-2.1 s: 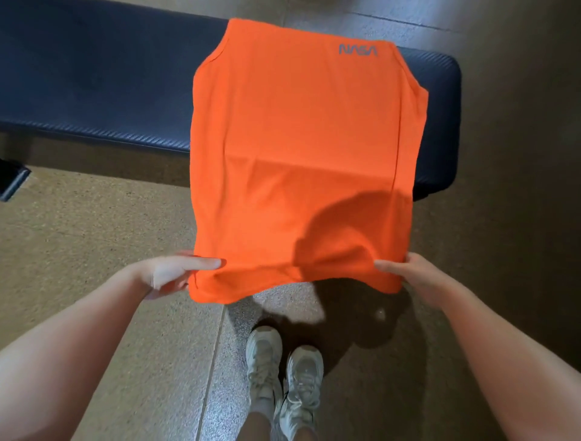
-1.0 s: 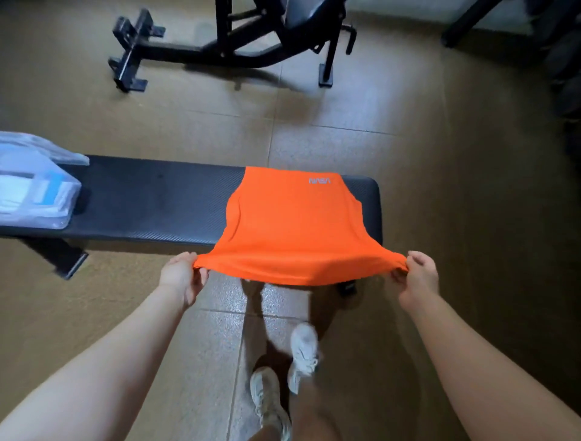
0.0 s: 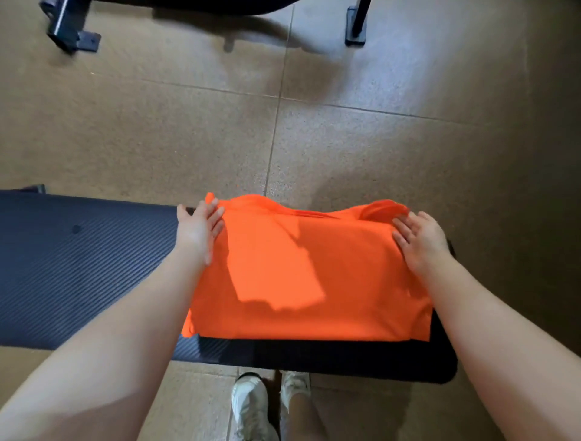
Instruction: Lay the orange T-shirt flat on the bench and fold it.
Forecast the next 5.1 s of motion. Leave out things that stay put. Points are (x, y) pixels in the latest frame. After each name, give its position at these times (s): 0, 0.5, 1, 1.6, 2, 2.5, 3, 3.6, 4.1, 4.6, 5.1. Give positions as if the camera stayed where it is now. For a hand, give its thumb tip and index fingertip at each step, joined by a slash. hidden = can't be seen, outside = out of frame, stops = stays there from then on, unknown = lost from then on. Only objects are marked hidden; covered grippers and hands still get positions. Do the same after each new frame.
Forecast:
orange T-shirt: (310, 273) (306, 274) (306, 274) (299, 318) outside outside (275, 303) (273, 286) (280, 286) (271, 281) (316, 288)
left hand: (207, 203)/(206, 200) (233, 341)/(226, 307) (208, 320)/(216, 312) (165, 342)/(164, 329) outside (141, 358)/(133, 369) (190, 216)/(189, 217) (264, 278)/(264, 243) (274, 261)/(256, 235) (411, 366)/(382, 355) (427, 372)/(410, 343)
right hand: (409, 217)/(414, 209) (355, 321)/(368, 300) (392, 315)/(389, 296) (467, 391)/(454, 365) outside (449, 367)/(428, 350) (375, 234)/(376, 234) (284, 298)/(288, 266) (396, 253)/(399, 223) (398, 234)/(397, 223) (437, 225)/(431, 227)

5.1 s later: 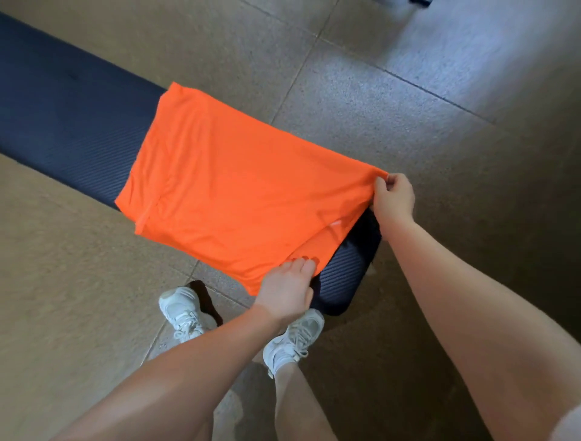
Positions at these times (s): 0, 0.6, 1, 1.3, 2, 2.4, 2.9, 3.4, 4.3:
orange T-shirt: (247, 191) (230, 193) (218, 186) (215, 187) (217, 182) (230, 192) (234, 182) (225, 187) (216, 194)
left hand: (305, 284)/(310, 266) (236, 254)/(245, 249) (165, 214)/(167, 215) (159, 209)/(156, 208) (170, 172)/(170, 176) (215, 113)/(223, 95) (220, 88)/(215, 71) (221, 230)/(226, 230) (215, 259)/(244, 220)
right hand: (379, 179)/(377, 182) (319, 130)/(317, 137) (227, 105)/(223, 110) (213, 113)/(212, 116) (220, 98)/(223, 94) (297, 143)/(305, 139) (311, 136)/(323, 122) (256, 254)/(254, 252) (231, 283)/(228, 289)

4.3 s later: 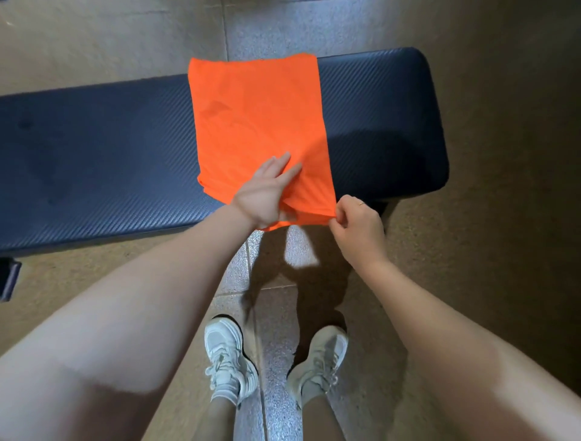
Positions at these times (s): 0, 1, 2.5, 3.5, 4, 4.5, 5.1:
orange T-shirt: (261, 138) (263, 140) (265, 142) (271, 152) (266, 145) (269, 154) (264, 153)
left hand: (295, 215)/(299, 156) (252, 246)/(259, 199) (267, 218)/(272, 208) (250, 127)/(241, 134) (261, 172)/(257, 138) (255, 197)/(236, 142) (286, 182)/(273, 144)
right hand: (333, 218)/(339, 219) (316, 245)/(308, 203) (330, 204)/(333, 209) (318, 96)/(319, 108) (262, 163)/(258, 129) (309, 132)/(322, 97) (310, 148)/(328, 143)

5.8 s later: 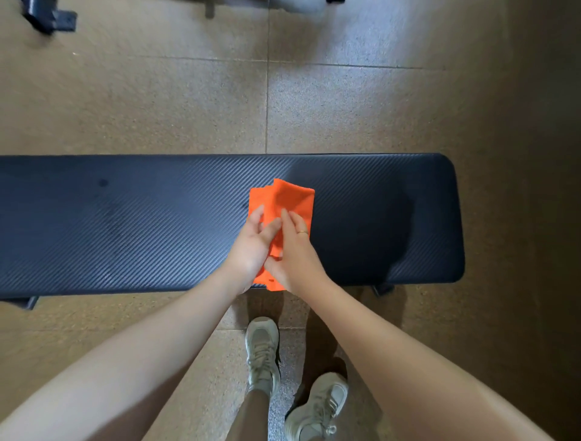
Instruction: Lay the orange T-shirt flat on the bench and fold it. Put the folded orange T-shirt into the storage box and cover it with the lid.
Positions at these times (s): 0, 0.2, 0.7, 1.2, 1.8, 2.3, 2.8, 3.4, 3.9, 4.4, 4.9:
orange T-shirt: (281, 229) (275, 235) (274, 233) (275, 234) (280, 233) (291, 234) outside hidden outside outside outside
left hand: (280, 220)/(283, 209) (261, 230)/(266, 213) (269, 208)/(262, 187) (271, 252)/(258, 200) (283, 222)/(273, 229) (269, 216)/(277, 207) unknown
right hand: (262, 256)/(281, 208) (276, 248)/(273, 212) (262, 255)/(275, 217) (276, 238)/(297, 200) (275, 265)/(297, 223) (307, 265)/(313, 249) (365, 406)/(317, 329) unknown

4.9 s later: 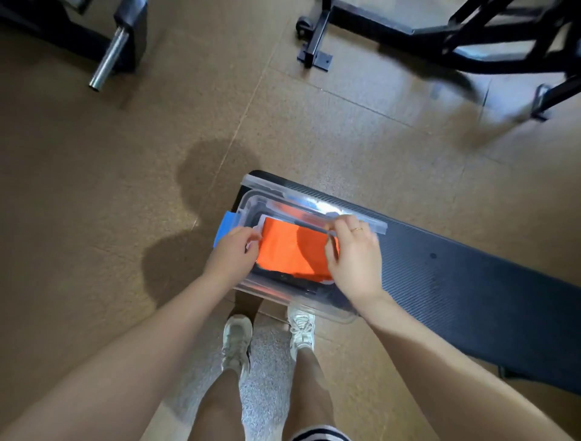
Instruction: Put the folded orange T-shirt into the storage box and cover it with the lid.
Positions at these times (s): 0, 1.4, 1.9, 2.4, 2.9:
clear plastic lid with blue handle: (314, 204) (302, 246) stops
left hand: (252, 241)/(259, 234) (226, 250)/(233, 249) (227, 249)/(222, 226) (287, 287)/(290, 253) (287, 287)/(289, 253)
right hand: (330, 236)/(327, 230) (299, 298)/(303, 288) (344, 296)/(350, 298) (351, 283)/(362, 281) (358, 283)/(368, 282)

